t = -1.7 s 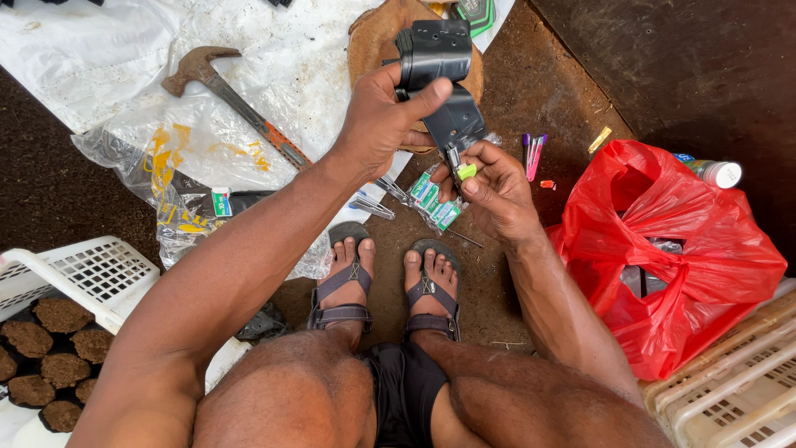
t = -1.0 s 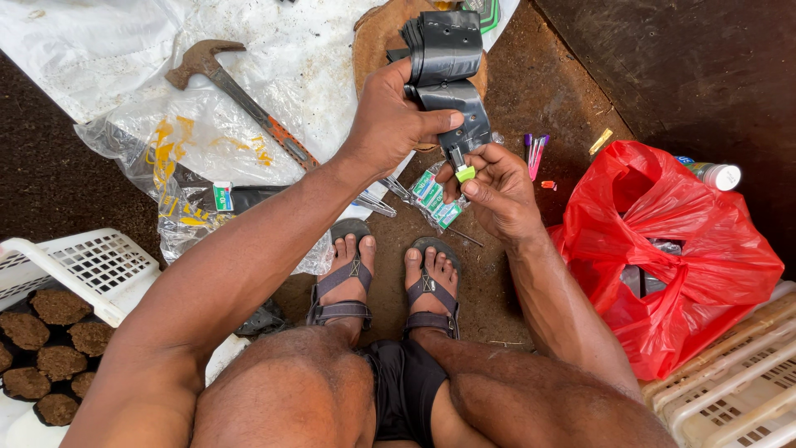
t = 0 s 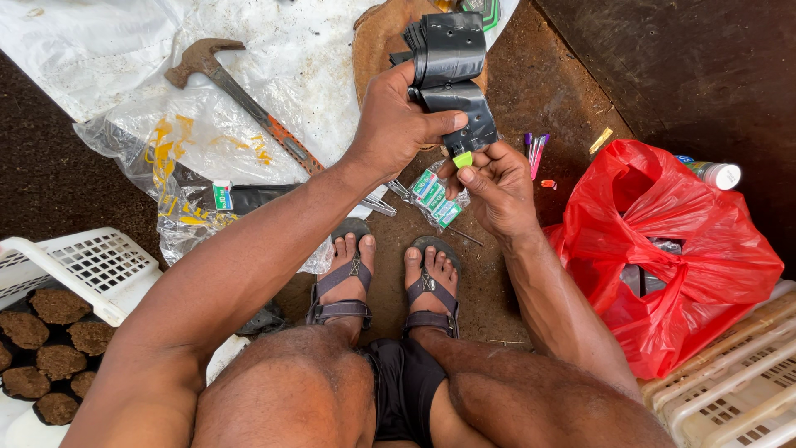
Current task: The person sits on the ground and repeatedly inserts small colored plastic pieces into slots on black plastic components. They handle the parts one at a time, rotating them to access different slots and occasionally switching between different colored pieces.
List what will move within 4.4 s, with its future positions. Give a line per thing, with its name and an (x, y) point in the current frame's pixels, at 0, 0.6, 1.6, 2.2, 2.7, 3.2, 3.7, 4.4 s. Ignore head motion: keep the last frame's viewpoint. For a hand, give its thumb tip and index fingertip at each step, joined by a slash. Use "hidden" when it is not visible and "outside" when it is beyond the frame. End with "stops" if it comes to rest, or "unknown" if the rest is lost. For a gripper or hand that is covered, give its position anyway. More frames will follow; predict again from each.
bundle of black plastic bags: (451, 75) (442, 79) (439, 100) (427, 79) (425, 69) (440, 87) stops
small green-tipped stapler: (463, 164) (502, 159) (502, 145) (493, 153) (463, 173) (462, 170) (459, 166) (462, 164)
left hand: (462, 116)/(460, 75) (449, 106)/(448, 78) (436, 104)/(438, 110) (423, 84)/(429, 78) (424, 77)/(430, 73) (439, 96)/(444, 91) stops
right hand: (463, 170)/(458, 148) (476, 163)/(466, 138) (473, 139)/(474, 148) (468, 156)/(469, 138) (474, 157)/(450, 153) (469, 159)/(449, 150) (466, 157)/(452, 151) (464, 157)/(457, 154)

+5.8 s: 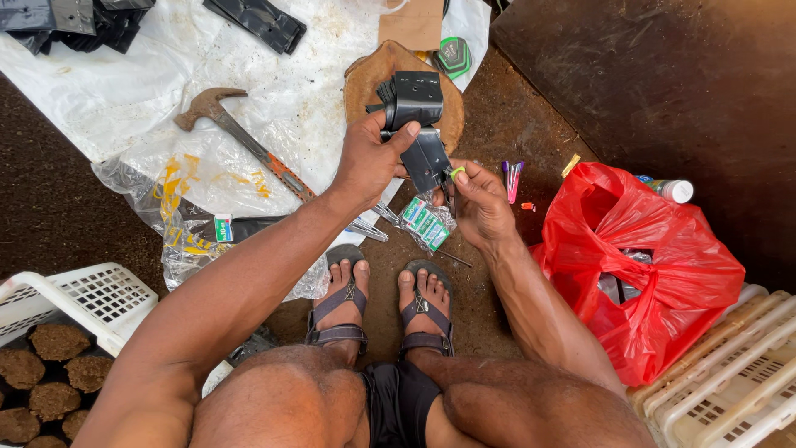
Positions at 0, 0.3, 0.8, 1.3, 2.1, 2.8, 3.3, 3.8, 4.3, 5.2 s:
bundle of black plastic bags: (418, 122) (421, 118) (422, 115) (426, 122) (426, 134) (427, 130) (407, 109) (421, 119) stops
small green-tipped stapler: (454, 184) (443, 194) (435, 192) (435, 192) (488, 172) (493, 175) (449, 193) (444, 191) (444, 187) (454, 184)
left hand: (416, 127)/(423, 119) (417, 122)/(423, 118) (420, 124)/(426, 115) (425, 128)/(430, 120) (420, 130)/(431, 140) (423, 131)/(430, 133) (403, 108)/(414, 105) (415, 119)/(425, 118) stops
right hand: (460, 175)/(443, 168) (448, 187)/(433, 180) (437, 183)/(425, 178) (432, 185)/(427, 180) (448, 170)/(457, 173) (460, 171)/(463, 173) (464, 177)/(443, 179) (455, 175)/(436, 177) (453, 171)/(439, 177) (463, 168)/(444, 167)

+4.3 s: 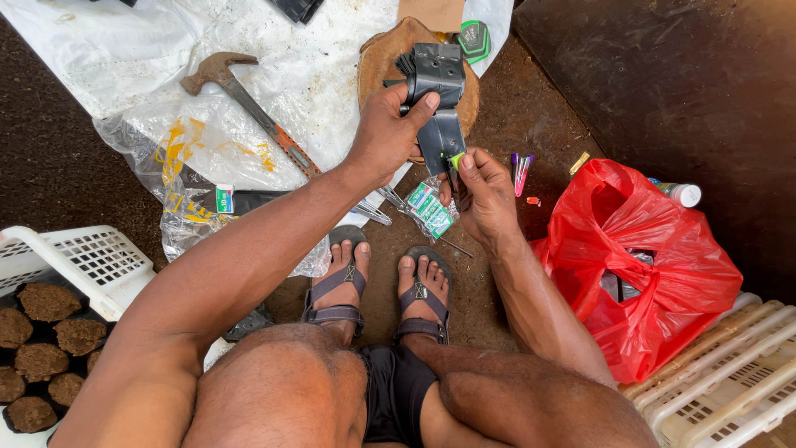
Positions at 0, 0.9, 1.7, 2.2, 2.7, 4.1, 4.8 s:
small green-tipped stapler: (456, 172) (468, 169) (472, 172) (454, 177) (449, 176) (516, 166) (462, 180)
left hand: (435, 98)/(444, 100) (431, 98)/(441, 98) (434, 99)/(444, 99) (436, 97)/(446, 96) (437, 102)/(448, 98) (440, 119)/(447, 123) (424, 89)/(434, 88)
right hand: (468, 155)/(452, 162) (478, 153)/(458, 151) (486, 156)/(462, 156) (462, 163)/(445, 164) (453, 162)/(446, 163) (476, 154)/(479, 162) (479, 171)/(448, 170)

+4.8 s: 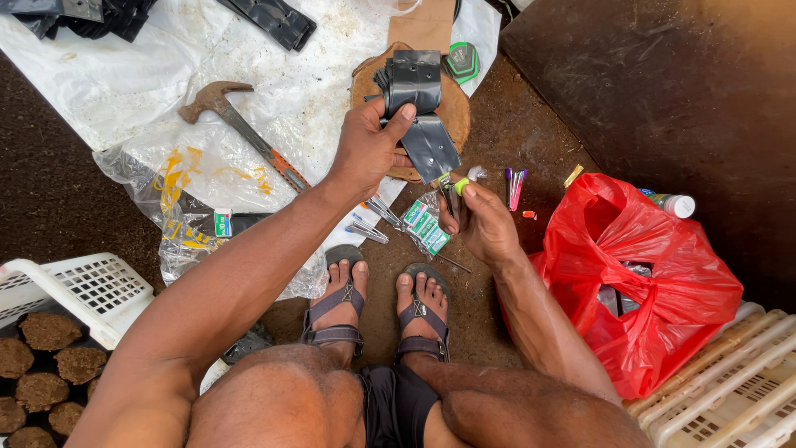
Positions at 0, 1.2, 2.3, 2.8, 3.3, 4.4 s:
bundle of black plastic bags: (419, 107) (429, 117) (427, 122) (429, 115) (431, 120) (436, 126)
small green-tipped stapler: (454, 194) (456, 182) (463, 179) (451, 189) (443, 187) (492, 171)
left hand: (412, 109)/(422, 108) (423, 119)/(432, 118) (423, 123)/(434, 123) (423, 118)/(435, 116) (425, 123)/(435, 122) (428, 137)/(438, 146)
right hand: (469, 185)/(440, 185) (460, 174)/(449, 176) (470, 168)/(458, 170) (459, 182)/(443, 186) (448, 182)/(439, 177) (456, 173)/(467, 172)

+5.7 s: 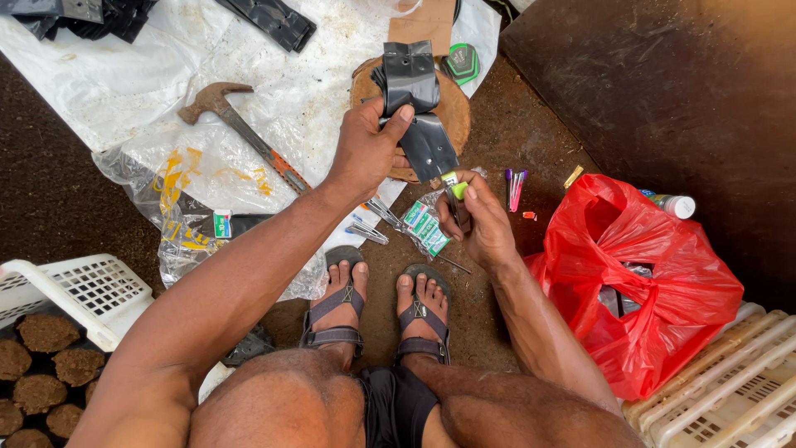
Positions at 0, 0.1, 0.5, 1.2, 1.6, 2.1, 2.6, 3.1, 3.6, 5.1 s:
bundle of black plastic bags: (415, 103) (417, 107) (425, 115) (427, 116) (431, 119) (426, 118) (430, 120) (426, 111) (430, 117) (433, 131)
small green-tipped stapler: (456, 197) (452, 198) (455, 187) (454, 184) (453, 183) (466, 182) (464, 180) (448, 190) (440, 188) (483, 175)
left hand: (410, 109)/(421, 108) (412, 111)/(422, 109) (421, 119)/(431, 120) (423, 121)/(433, 122) (425, 124)/(434, 124) (423, 122)/(432, 123) (426, 122)/(434, 127) (424, 114)/(432, 120) (424, 123)/(433, 122) (426, 130)/(439, 143)
right hand: (470, 185)/(446, 183) (468, 186)/(442, 186) (466, 175)/(444, 168) (464, 173)/(445, 171) (462, 171)/(449, 176) (476, 169)/(455, 163) (471, 167)/(458, 167) (460, 178)/(439, 181) (446, 178)/(435, 180) (443, 187)/(456, 176)

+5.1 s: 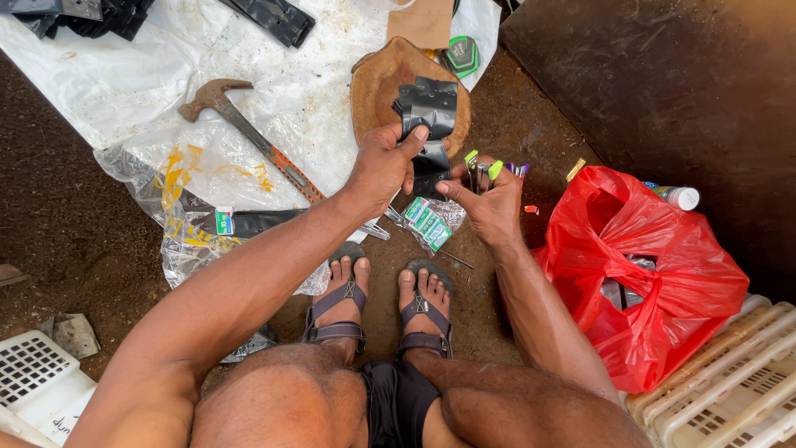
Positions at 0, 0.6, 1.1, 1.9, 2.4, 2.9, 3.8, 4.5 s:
bundle of black plastic bags: (430, 129) (428, 128) (411, 103) (406, 104) (414, 111) stops
small green-tipped stapler: (481, 172) (483, 165) (476, 170) (444, 189) (443, 186) (442, 184) (452, 181) (453, 184)
left hand: (424, 128)/(437, 140) (423, 130)/(432, 142) (406, 102)/(421, 101) (400, 98)/(414, 99) (411, 108)/(424, 111) (411, 109)/(424, 114) stops
right hand: (441, 185)/(454, 174) (457, 169)/(457, 177) (462, 178)/(460, 153) (453, 181)/(437, 175) (452, 177)/(434, 176) (448, 175)/(435, 176) (459, 172)/(443, 170) (460, 176)/(443, 172)

